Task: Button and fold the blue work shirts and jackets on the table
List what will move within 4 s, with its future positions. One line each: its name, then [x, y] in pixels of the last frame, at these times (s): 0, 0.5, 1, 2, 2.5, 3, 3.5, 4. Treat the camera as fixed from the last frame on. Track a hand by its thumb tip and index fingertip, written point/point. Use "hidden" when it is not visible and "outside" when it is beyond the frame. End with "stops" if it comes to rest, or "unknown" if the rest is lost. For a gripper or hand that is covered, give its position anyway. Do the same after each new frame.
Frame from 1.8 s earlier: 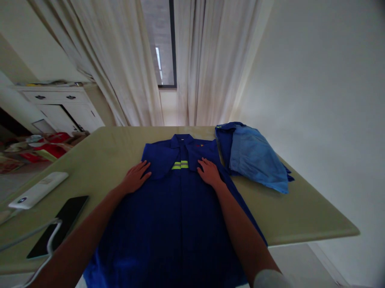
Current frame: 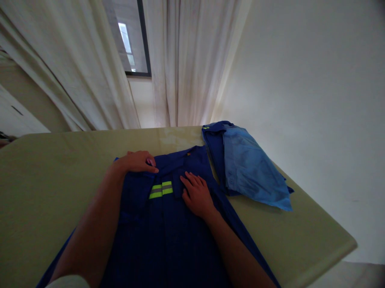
left hand: [158, 170]/[154, 166] [130, 162]/[134, 162] [121, 159]/[119, 158] [170, 160]/[172, 160] [173, 168]/[171, 169] [171, 168]/[171, 168] [175, 167]/[181, 156] [179, 167]/[183, 157]
right hand: [184, 190]/[180, 177] [185, 190]/[180, 178] [185, 189]/[181, 178] [184, 190]/[180, 178] [185, 190]/[181, 178] [185, 190]/[181, 178] [185, 189]/[181, 177] [194, 168]/[191, 159]

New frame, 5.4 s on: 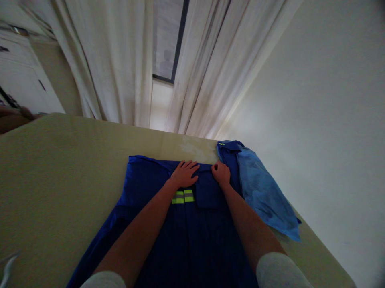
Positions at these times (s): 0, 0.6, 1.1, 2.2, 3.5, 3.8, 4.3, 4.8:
royal blue work shirt with reflective stripe: [183, 226] [187, 223] [181, 227] [182, 232] outside [174, 280] outside [180, 217]
left hand: [197, 176]/[200, 166] [198, 177]/[200, 167] [176, 166]/[179, 163] [144, 160]/[139, 161] outside outside unknown
right hand: [214, 165]/[215, 168] [214, 165]/[215, 168] [214, 165]/[214, 167] [210, 162]/[209, 163] outside outside outside [246, 218]/[246, 206]

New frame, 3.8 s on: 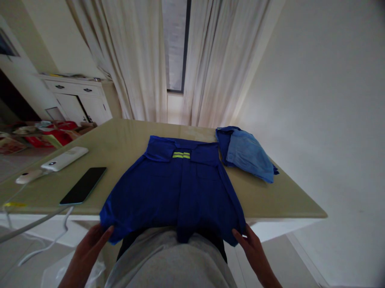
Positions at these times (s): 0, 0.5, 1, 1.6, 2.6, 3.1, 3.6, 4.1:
royal blue work shirt with reflective stripe: [177, 190] [181, 197] [181, 160] [176, 177] [176, 176] [179, 178] [245, 157] [242, 156]
left hand: [113, 226]/[110, 221] [110, 180]/[113, 172] [139, 165]/[133, 162] [126, 174]/[123, 172] [157, 152]/[154, 149] [157, 140]/[155, 140] [210, 157]/[209, 160] [207, 170]/[204, 173]
right hand: [234, 228]/[233, 225] [265, 180]/[258, 182] [225, 163]/[229, 160] [232, 181]/[232, 179] [207, 158]/[204, 147] [224, 173]/[221, 170] [230, 117]/[230, 116] [189, 152]/[187, 149]

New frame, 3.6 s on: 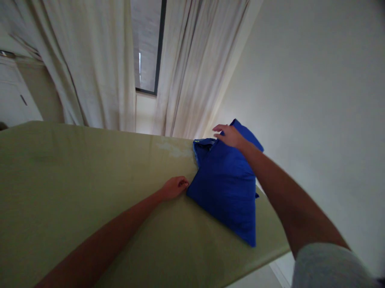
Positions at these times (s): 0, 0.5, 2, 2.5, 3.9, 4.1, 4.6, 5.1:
royal blue work shirt with reflective stripe: [229, 182] [226, 181] hidden [48, 134] stops
light blue work shirt: [229, 172] [229, 172] [229, 172] [225, 164] [36, 169] stops
royal blue work jacket with reflective stripe: [202, 152] [202, 152] [202, 152] [202, 152] [221, 166] [222, 167] [168, 170] [109, 173]
light blue work shirt: hidden hidden hidden hidden hidden hidden [223, 173] [219, 165]
left hand: [188, 183]/[188, 186] [185, 201]/[181, 205] stops
right hand: [213, 133]/[212, 132] [161, 175]/[159, 170] unknown

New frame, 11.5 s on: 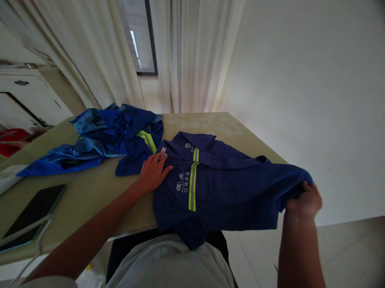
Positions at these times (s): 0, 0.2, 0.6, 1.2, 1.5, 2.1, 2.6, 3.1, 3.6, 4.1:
navy short-sleeved work shirt: [220, 184] [219, 184] [199, 163] [191, 174] [193, 171] [198, 181] [197, 182] [186, 185] [188, 181] [182, 176]
left hand: [171, 166]/[168, 156] [161, 162]/[155, 156] [151, 120]/[146, 112] [146, 166]/[143, 166] [141, 136]/[142, 136] [145, 147]/[148, 146] [164, 189]/[169, 174] [154, 144]/[155, 142] [134, 140]/[130, 142] [162, 141]/[159, 140]
right hand: [299, 182]/[308, 181] [297, 182]/[303, 180] [275, 174]/[277, 166] [233, 156]/[233, 152] [205, 151]/[201, 147] [226, 169]/[227, 167] [227, 162]/[225, 156] [211, 149]/[211, 145] [243, 127]/[245, 122] [201, 132]/[201, 132]

